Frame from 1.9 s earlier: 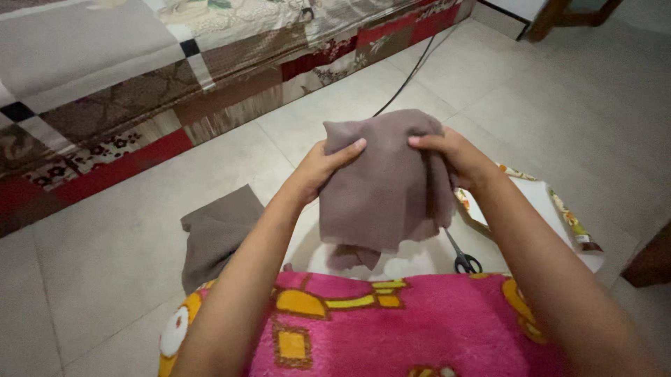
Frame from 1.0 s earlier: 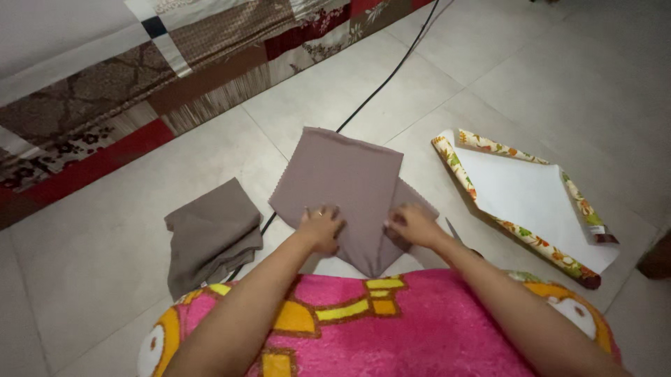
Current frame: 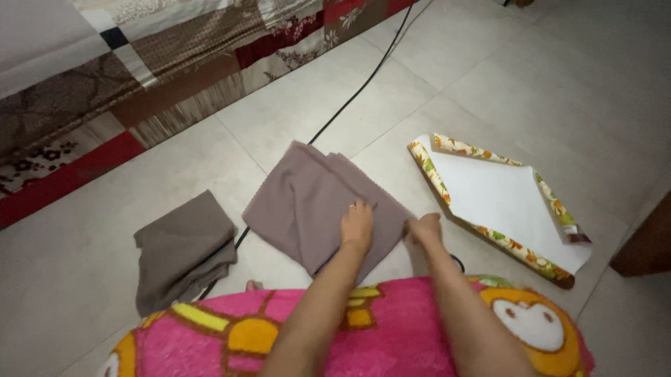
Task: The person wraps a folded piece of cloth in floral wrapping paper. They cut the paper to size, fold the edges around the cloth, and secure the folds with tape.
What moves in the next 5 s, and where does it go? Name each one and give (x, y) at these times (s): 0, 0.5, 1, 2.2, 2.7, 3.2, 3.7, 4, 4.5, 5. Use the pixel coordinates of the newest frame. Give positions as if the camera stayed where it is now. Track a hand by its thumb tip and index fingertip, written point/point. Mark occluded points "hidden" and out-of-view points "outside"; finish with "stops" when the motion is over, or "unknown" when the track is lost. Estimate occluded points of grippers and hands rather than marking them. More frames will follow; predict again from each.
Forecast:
mauve cloth: (325, 209) (324, 204) (316, 213) (330, 125) (328, 221) (332, 232) (326, 223) (334, 216) (318, 217) (175, 250)
floral wrapping paper: (497, 204) (497, 204) (497, 204) (497, 204) (497, 204) (497, 204) (497, 204) (497, 204) (477, 195) (305, 230)
left hand: (364, 223)/(365, 211) (359, 195)/(354, 191) (382, 218)/(383, 209) (247, 115)/(252, 109) (287, 243)/(288, 245) (281, 248)/(281, 244) (320, 215)/(310, 185) (304, 222)/(276, 196) (277, 210)/(261, 204) (172, 213)/(152, 197)
right hand: (408, 222)/(433, 221) (397, 208)/(411, 204) (386, 199)/(387, 212) (421, 90)/(418, 83) (397, 229)/(388, 221) (406, 236)/(401, 234) (347, 212)/(354, 189) (344, 212)/(350, 185) (435, 185)/(437, 179) (303, 263)/(303, 255)

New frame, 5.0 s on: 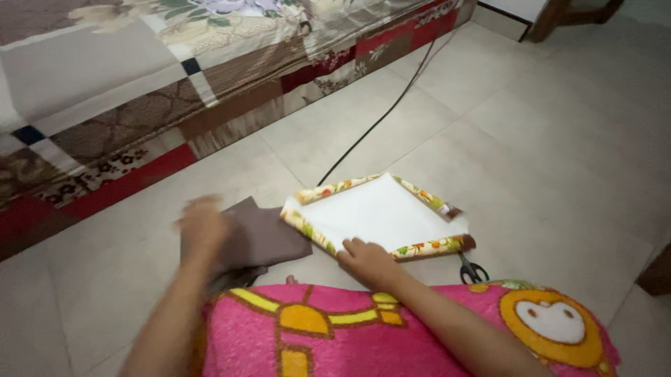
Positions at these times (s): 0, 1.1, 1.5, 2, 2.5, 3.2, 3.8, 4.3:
floral wrapping paper: (375, 217) (388, 208) (390, 211) (382, 216) (387, 209) (387, 214) (383, 214) (378, 210)
left hand: (230, 214)/(214, 199) (338, 246)/(358, 221) (342, 252)/(346, 242) (333, 236)/(336, 234) (325, 248)/(323, 244) (331, 210)/(319, 193) (362, 245)/(355, 226) (372, 167)/(366, 153)
right hand: (344, 266)/(345, 259) (437, 225)/(426, 219) (436, 229)/(435, 230) (450, 234)/(441, 230) (434, 228)/(442, 240) (432, 248)/(438, 252) (431, 246)/(437, 248) (430, 231)/(432, 226)

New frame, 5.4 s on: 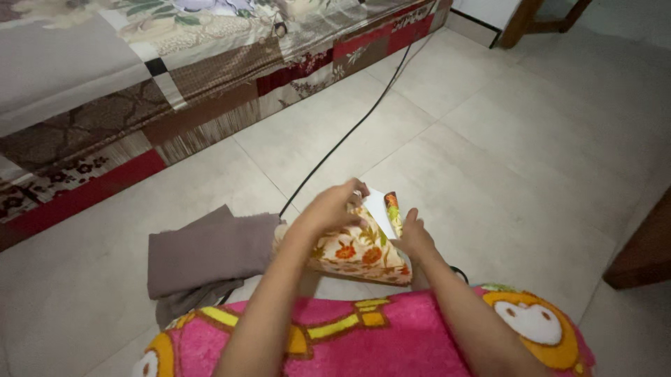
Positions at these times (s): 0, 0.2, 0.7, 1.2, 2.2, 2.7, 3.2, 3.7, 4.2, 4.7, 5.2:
floral wrapping paper: (354, 243) (366, 229) (377, 200) (361, 209) (372, 231) (378, 236) (378, 234) (358, 204) (370, 193) (375, 189) (386, 192)
left hand: (364, 225)/(364, 193) (370, 224)/(387, 197) (387, 197)/(381, 155) (368, 174)/(360, 163) (390, 171)/(379, 153) (397, 169)/(389, 167) (398, 170)/(390, 166) (312, 137)/(307, 137) (308, 143)/(305, 144) (309, 150)/(320, 153) (324, 163)/(327, 161)
right hand: (390, 238)/(410, 218) (408, 209)/(407, 202) (425, 169)/(426, 174) (409, 177)/(406, 183) (393, 184)/(399, 187) (399, 183)/(394, 185) (399, 183)/(394, 184) (423, 183)/(426, 182) (434, 147)/(434, 147) (435, 138)/(432, 142) (450, 153)/(446, 157)

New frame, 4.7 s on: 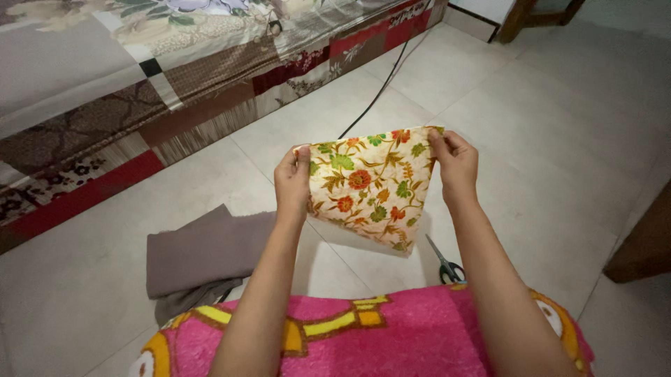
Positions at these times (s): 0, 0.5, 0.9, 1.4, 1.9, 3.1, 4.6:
floral wrapping paper: (371, 185) (383, 189) (383, 182) (410, 179) (395, 185) (387, 191) (349, 218)
left hand: (304, 147)/(316, 151) (320, 160)/(323, 158) (321, 160)/(324, 158) (346, 199)/(331, 197) (337, 157)/(335, 152) (336, 148)/(337, 150) (311, 145)/(318, 150)
right hand: (431, 134)/(427, 137) (446, 148)/(443, 153) (451, 146)/(446, 155) (489, 145)/(479, 149) (468, 140)/(463, 149) (458, 145)/(454, 152) (378, 193)/(379, 189)

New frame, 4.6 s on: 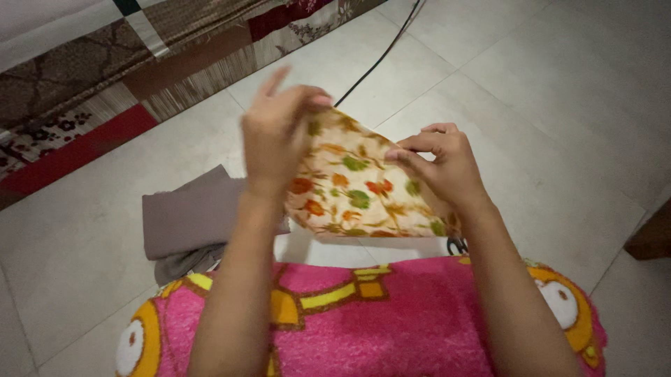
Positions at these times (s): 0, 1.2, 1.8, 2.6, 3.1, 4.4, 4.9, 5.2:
floral wrapping paper: (356, 183) (364, 149) (354, 160) (350, 188) (347, 157) (337, 184) (339, 167) (336, 164)
left hand: (314, 95)/(323, 101) (347, 117)/(361, 106) (355, 127)/(364, 116) (374, 138)/(378, 129) (329, 107)/(336, 100) (317, 110)/(311, 109) (320, 116)/(312, 111) (314, 114)/(308, 104)
right hand: (391, 155)/(393, 150) (455, 101)/(437, 116) (382, 148)/(388, 132) (381, 158)/(390, 150) (413, 145)/(414, 125) (378, 179)/(397, 175) (385, 176)/(400, 165) (388, 166)/(409, 162)

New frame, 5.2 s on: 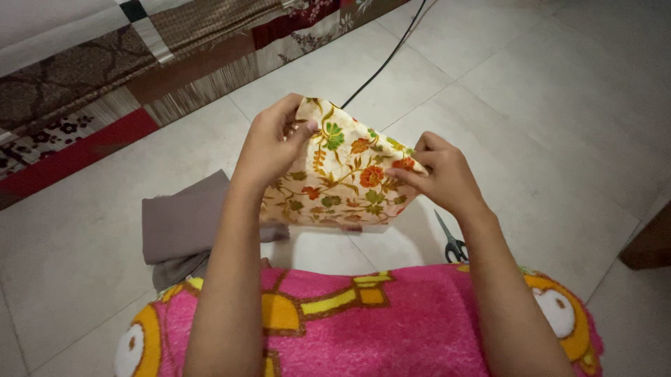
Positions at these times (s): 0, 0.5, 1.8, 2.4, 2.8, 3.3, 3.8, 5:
floral wrapping paper: (338, 171) (333, 182) (308, 177) (306, 185) (340, 156) (374, 178) (346, 167) (366, 175)
left hand: (317, 122)/(312, 112) (322, 120)/(315, 112) (304, 114)/(299, 104) (271, 98)/(268, 95) (281, 92)/(280, 91) (310, 97)/(292, 86) (354, 164)/(363, 146) (319, 170)/(322, 166)
right hand: (388, 174)/(409, 170) (390, 163)/(392, 138) (384, 196)/(394, 190) (393, 177)/(398, 176) (428, 135)/(429, 138) (467, 121)/(474, 120) (410, 157)/(434, 109) (438, 169)/(440, 163)

